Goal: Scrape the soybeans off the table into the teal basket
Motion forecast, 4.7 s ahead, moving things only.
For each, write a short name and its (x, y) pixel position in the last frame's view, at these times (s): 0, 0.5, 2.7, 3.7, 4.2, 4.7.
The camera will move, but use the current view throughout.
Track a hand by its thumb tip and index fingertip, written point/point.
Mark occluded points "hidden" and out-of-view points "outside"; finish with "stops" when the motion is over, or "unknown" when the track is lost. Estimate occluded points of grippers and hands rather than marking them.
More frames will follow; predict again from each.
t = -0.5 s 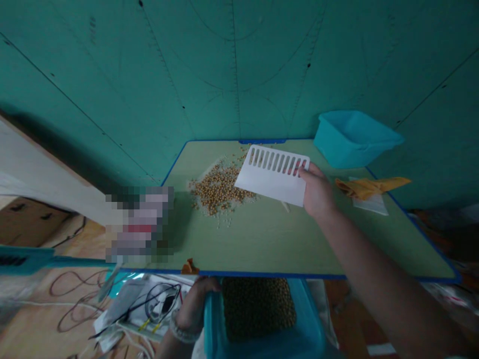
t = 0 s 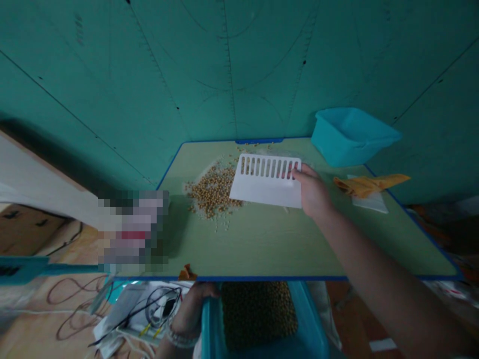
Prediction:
white slotted plastic scraper: (268, 181) (260, 190) (245, 214) (244, 241) (247, 246) (247, 250)
teal basket holding soybeans: (263, 320) (263, 321) (257, 320) (247, 318) stops
small cluster of soybeans: hidden (229, 218) (230, 250) (230, 274) (229, 275) hidden
right hand: (290, 170)/(288, 170) (281, 178)/(279, 174) (265, 195)/(262, 192) (269, 227)/(265, 222) (278, 240)/(273, 235) (280, 260)/(268, 249)

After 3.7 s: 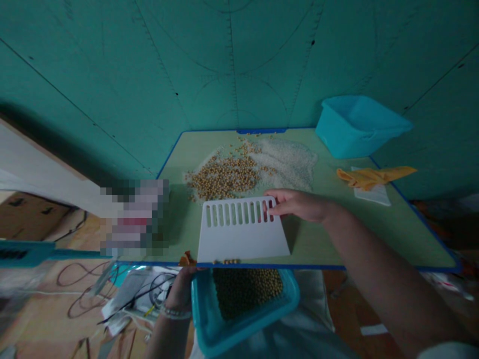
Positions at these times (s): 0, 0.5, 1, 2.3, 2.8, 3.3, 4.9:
white slotted plastic scraper: (242, 229) (246, 234) (246, 238) (286, 166) (277, 184) (269, 189) (269, 176)
single soybean: hidden hidden (251, 204) (251, 204) (248, 242) hidden hidden
right hand: (269, 216)/(265, 212) (277, 229)/(272, 224) (278, 248)/(267, 237) (309, 160)/(308, 153) (296, 172)/(292, 162) (291, 174)/(286, 165) (290, 170)/(288, 160)

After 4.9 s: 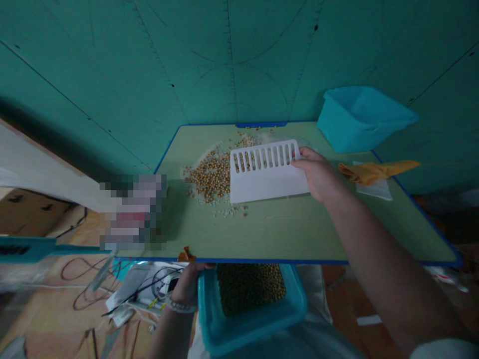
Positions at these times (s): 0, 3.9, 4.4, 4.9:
white slotted plastic scraper: (268, 171) (275, 171) (271, 183) (255, 193)
single soybean: hidden (244, 208) (242, 239) (227, 248)
right hand: (290, 165)/(288, 154) (298, 162)/(297, 155) (293, 168)/(290, 161) (276, 179)/(272, 171)

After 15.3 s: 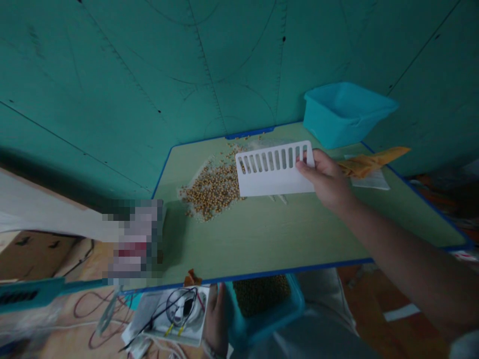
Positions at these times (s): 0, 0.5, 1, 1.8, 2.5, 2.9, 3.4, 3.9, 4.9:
white slotted plastic scraper: (275, 170) (276, 170) (274, 172) (273, 172) (270, 184) (261, 210) (264, 238) (265, 241) (273, 166)
teal basket holding soybeans: (263, 304) (258, 301) (262, 298) (265, 296) (264, 298) (264, 300) (269, 300) stops
single soybean: hidden hidden hidden (242, 203) (242, 218) (250, 260) (263, 271) (265, 272) hidden
left hand: (228, 293)/(237, 305) (221, 298)/(223, 285) (209, 292)/(214, 284) (220, 275)/(217, 259) (219, 278)/(215, 261) (217, 279)/(211, 261) (223, 280)/(219, 262) stops
right hand: (297, 164)/(296, 163) (297, 163)/(296, 163) (294, 164)/(295, 164) (294, 165)/(294, 165) (287, 172)/(287, 171) (281, 208)/(278, 202) (290, 237)/(287, 233) (291, 239)/(288, 235) (296, 164)/(292, 157)

